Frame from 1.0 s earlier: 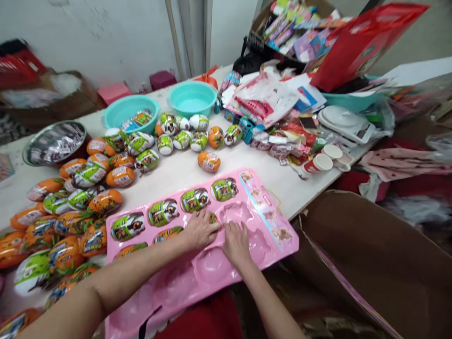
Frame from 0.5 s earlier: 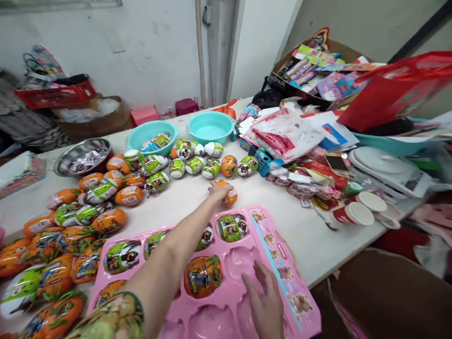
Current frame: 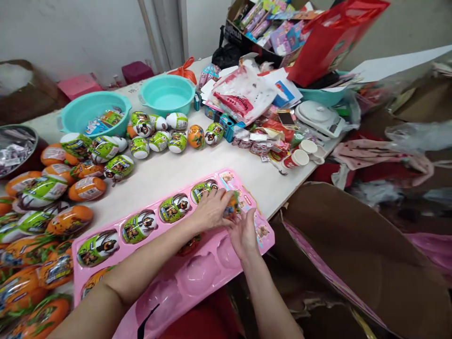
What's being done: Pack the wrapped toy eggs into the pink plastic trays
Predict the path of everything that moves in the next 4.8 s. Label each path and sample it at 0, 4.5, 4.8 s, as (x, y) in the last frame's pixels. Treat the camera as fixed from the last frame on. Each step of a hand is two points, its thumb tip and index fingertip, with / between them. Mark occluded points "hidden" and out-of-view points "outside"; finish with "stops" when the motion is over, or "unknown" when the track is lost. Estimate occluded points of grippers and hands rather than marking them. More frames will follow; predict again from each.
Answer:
orange wrapped toy egg: (232, 204) (211, 207) (211, 207)
blue and lime toy egg: hidden (127, 228) (118, 194)
blue and lime toy egg: hidden (120, 190) (101, 182)
orange and lime toy egg: hidden (166, 184) (160, 161)
left hand: (235, 224)/(234, 192) (104, 168)/(124, 176) (76, 174)/(99, 178)
right hand: (250, 208)/(232, 203) (153, 179)/(151, 180) (145, 167)/(157, 164)

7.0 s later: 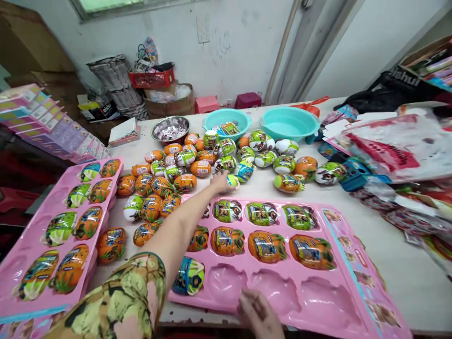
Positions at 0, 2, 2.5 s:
blue and lime toy egg: (230, 182) hidden (232, 278)
blue and lime toy egg: (244, 170) (295, 283) (288, 298)
left hand: (238, 186)/(231, 172) (303, 316)/(306, 265) (295, 320)/(299, 300)
right hand: (248, 286)/(247, 281) (306, 289)/(291, 269) (307, 321)/(293, 317)

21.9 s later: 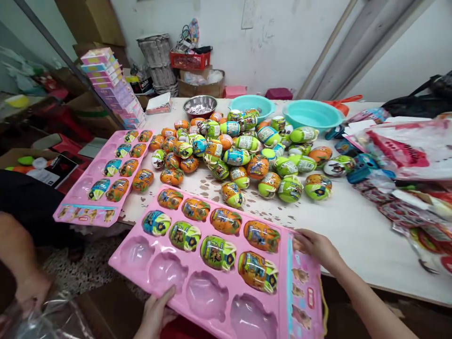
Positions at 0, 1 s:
orange and lime toy egg: (232, 195) (234, 177)
right hand: (296, 232)/(293, 233) (221, 186)/(239, 167)

